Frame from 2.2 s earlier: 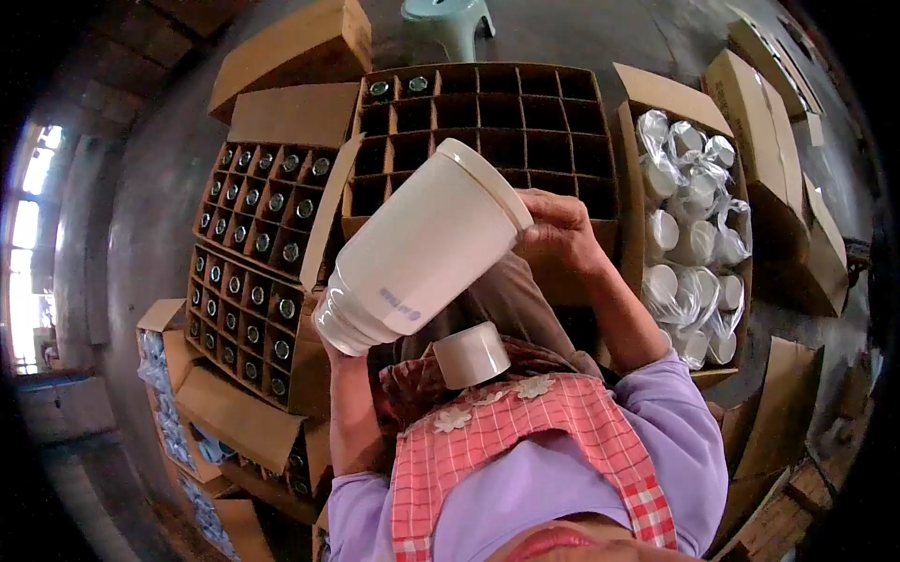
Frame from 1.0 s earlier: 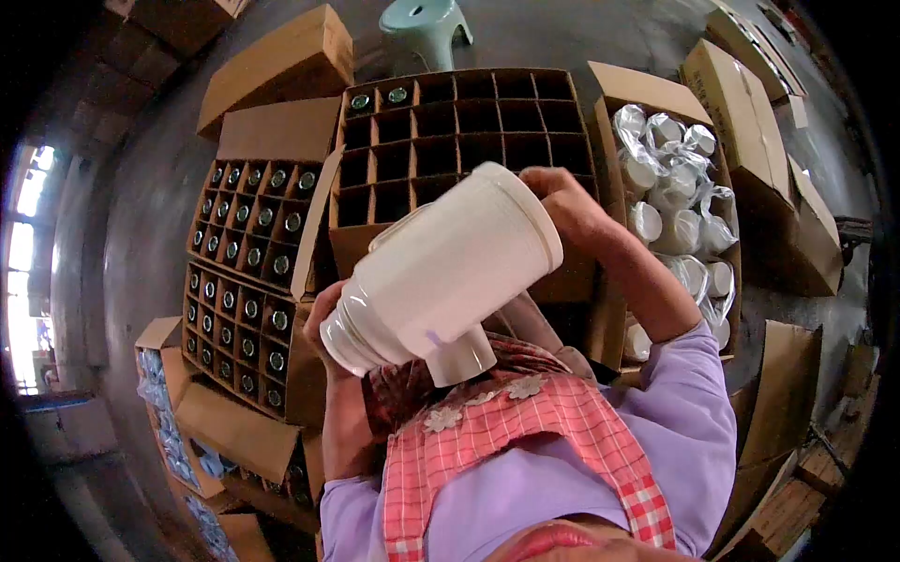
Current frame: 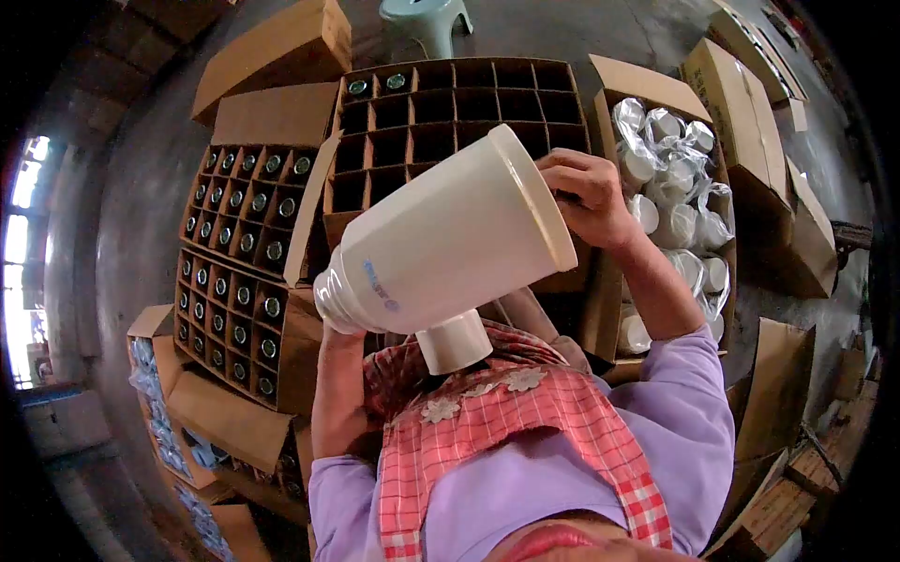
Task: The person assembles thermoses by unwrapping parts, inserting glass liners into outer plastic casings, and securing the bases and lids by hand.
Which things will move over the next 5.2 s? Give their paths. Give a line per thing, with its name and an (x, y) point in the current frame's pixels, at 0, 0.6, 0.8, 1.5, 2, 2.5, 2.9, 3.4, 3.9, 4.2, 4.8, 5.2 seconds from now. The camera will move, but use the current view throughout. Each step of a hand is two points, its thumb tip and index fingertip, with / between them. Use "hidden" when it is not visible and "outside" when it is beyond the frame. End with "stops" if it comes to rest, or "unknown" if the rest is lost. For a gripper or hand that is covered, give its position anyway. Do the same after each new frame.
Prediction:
white thermos casing: (443, 239) (474, 246) (484, 226) (346, 241) (344, 234) (366, 203) (397, 290) (351, 308) (357, 293) (401, 279) stops
white thermos cup lid: (454, 341) (454, 341) (454, 341) (454, 341) (463, 274) (481, 262) (453, 367) (425, 374) (424, 362) (470, 350) hidden hidden
cream thermos base ring: (536, 197) (557, 164) (555, 160) (304, 168) (282, 204) (266, 150) (371, 222) (313, 229) (323, 215) (367, 222) (387, 228) (387, 228)
clear plastic bag: hidden hidden hidden hidden hidden hidden hidden hidden (553, 350) (543, 190) (428, 153) (406, 136)
left hand: (384, 277)/(368, 243) (394, 282)/(394, 263) (407, 275)/(417, 244) (316, 269)/(330, 262) (325, 279)/(336, 261) (342, 279)/(336, 262) (363, 329)/(354, 310) (349, 343)/(334, 320) (349, 312)/(341, 294) (381, 217)/(388, 211) (376, 138)/(372, 145) (397, 136)/(391, 128)
right hand: (538, 197)/(527, 176) (536, 169)/(527, 162) (544, 156)/(530, 146) (448, 292)/(447, 273) (471, 318)/(481, 237) (481, 268)/(482, 229) (589, 281)/(591, 278) (539, 372)/(546, 371) (553, 348)/(555, 350) (558, 197)/(543, 193) (478, 147)/(477, 150) (413, 142)/(412, 140)

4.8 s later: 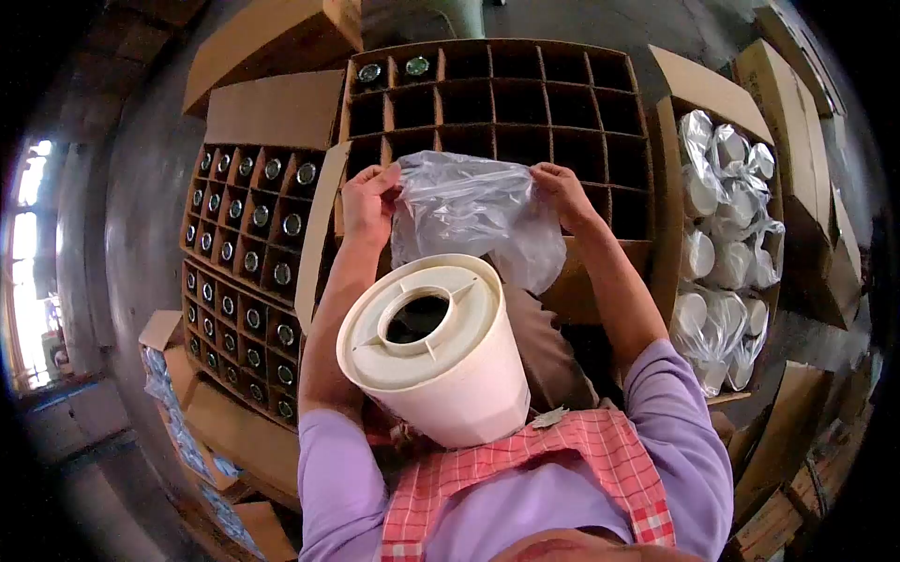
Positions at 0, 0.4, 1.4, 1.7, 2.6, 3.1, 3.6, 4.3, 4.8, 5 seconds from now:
white thermos casing: (443, 372) (443, 372) (492, 355) (538, 361) (785, 205) (767, 218) (758, 212) (761, 225) stops
cream thermos base ring: (419, 322) (419, 322) (460, 290) (538, 276) hidden hidden hidden hidden hidden hidden
clear plastic bag: (475, 214) (462, 218) (489, 335) (548, 359) (792, 203) (773, 218) (764, 212) (768, 224) stops
white thermos casing: hidden hidden hidden hidden hidden hidden hidden (473, 371) (473, 460) (461, 433)
clear plastic bag: hidden hidden hidden hidden hidden hidden hidden (466, 457) (448, 520) (468, 407)
white thermos cup lid: hidden hidden hidden hidden hidden hidden hidden hidden (453, 516) (441, 498)
cream thermos base ring: hidden hidden hidden hidden hidden hidden hidden (608, 254) (538, 283) (515, 291)
left hand: (397, 168)/(391, 179) (429, 180)/(418, 166) (455, 473)/(463, 464) (487, 512)/(502, 501) (553, 339)/(556, 326) (540, 326)/(537, 312) (529, 317)/(527, 307) (487, 352)/(519, 304) (420, 456)/(428, 360) (388, 454)/(380, 354)
right hand: (530, 173)/(528, 176) (450, 182)/(447, 176) (511, 516)/(492, 509) (470, 406)/(464, 401) (768, 227)/(775, 231) (747, 233)/(755, 236) (752, 197)/(753, 196) outside/(475, 560) (519, 443)/(513, 413) (637, 172)/(602, 179)

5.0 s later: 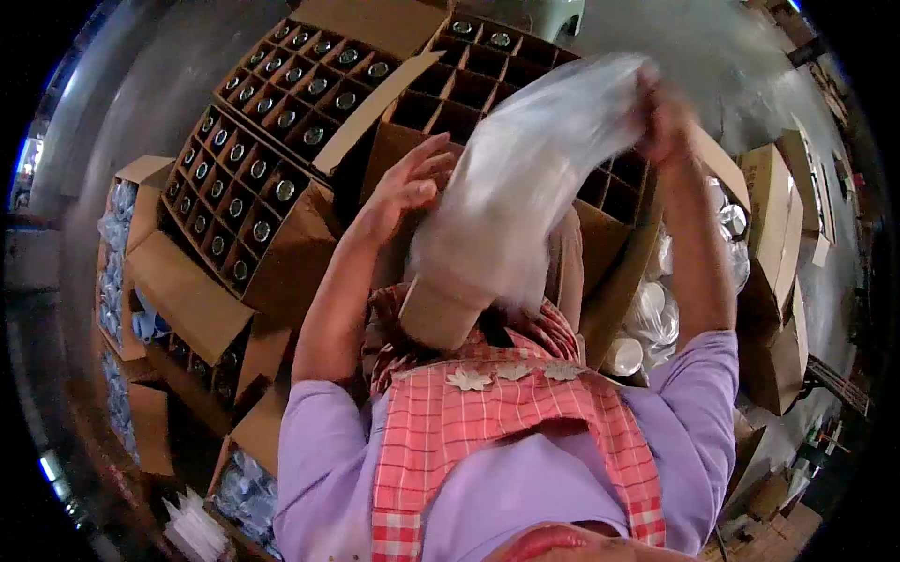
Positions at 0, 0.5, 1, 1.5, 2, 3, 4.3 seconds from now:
white thermos casing: (499, 218) (517, 181) (540, 155) (508, 91) (498, 84) (458, 69) (381, 84)
clear plastic bag: (534, 162) (602, 199) (611, 220) (611, 220) (611, 220) (611, 220) hidden
white thermos cup lid: (440, 309) (472, 291) (492, 276) (492, 291) stops
cream thermos base ring: (579, 106) (545, 121) (591, 109) (569, 46) (556, 67) (503, 61) (567, 120)
silver glass liner: (499, 39) (499, 39) (499, 39) (499, 39) (499, 39) (499, 39) (510, 18)
left hand: (442, 193)/(451, 141) (488, 257)/(455, 170) (511, 258)/(479, 172) (394, 149)/(412, 136) (416, 129)/(383, 91) (354, 103)/(354, 90) (315, 110)/(325, 102)
right hand: (653, 74)/(637, 73) (641, 187)/(652, 181) (601, 106)/(589, 118) (593, 96)/(586, 67) (575, 66)/(560, 69) (523, 67)/(511, 66) (520, 22)/(529, 1)

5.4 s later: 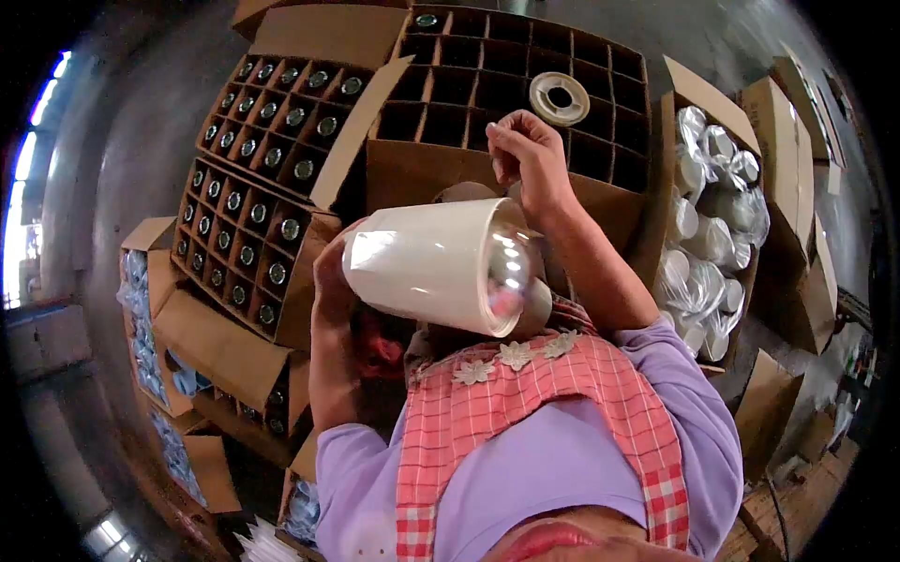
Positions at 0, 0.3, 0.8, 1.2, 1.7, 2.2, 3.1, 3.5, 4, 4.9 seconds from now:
white thermos casing: (429, 264) (421, 243) (514, 209) (550, 194) (492, 196) (433, 170) (468, 140) (486, 152) (491, 143) (498, 148)
cream thermos base ring: (558, 98) (558, 98) (558, 98) (558, 98) (558, 98) (559, 95) (538, 110) (559, 104) (547, 90) (559, 98)
silver glass liner: (506, 267) (486, 241) (438, 215) (498, 203) (381, 223) hidden hidden hidden hidden hidden
left hand: (339, 240)/(367, 222) (330, 249)/(355, 238) (457, 270)/(355, 164) (501, 258)/(362, 131) (388, 259)/(382, 168) (362, 180)/(371, 172) (363, 190)/(396, 166) (390, 193)/(395, 170) (400, 171)/(397, 154) (392, 175)/(386, 157)
right hand: (494, 128)/(502, 139) (525, 238)/(523, 198) (601, 192)/(566, 170) (599, 183)/(564, 163) (562, 172)/(540, 158) (544, 104)/(552, 94) (592, 172)/(574, 114) (585, 115)/(572, 109) (582, 107)/(568, 103) (598, 94)/(587, 105)

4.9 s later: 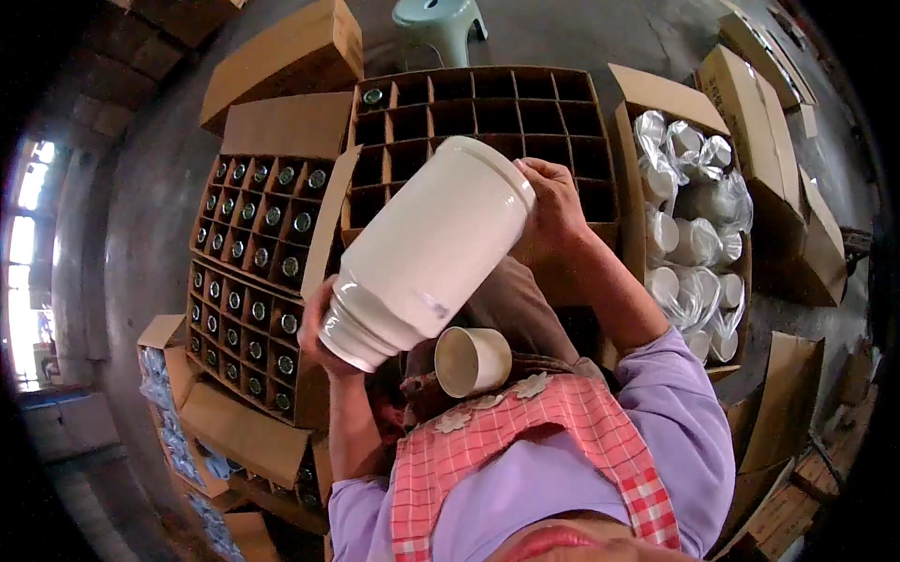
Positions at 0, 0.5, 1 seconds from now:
white thermos casing: (426, 253) (414, 296) (448, 344)
cream thermos base ring: (492, 166) (481, 267) (552, 310)
left hand: (341, 298)/(335, 279) (356, 305)/(373, 285) (356, 329)/(367, 308)
right hand: (514, 166)/(506, 181) (512, 277)/(496, 278) (553, 305)/(550, 286)

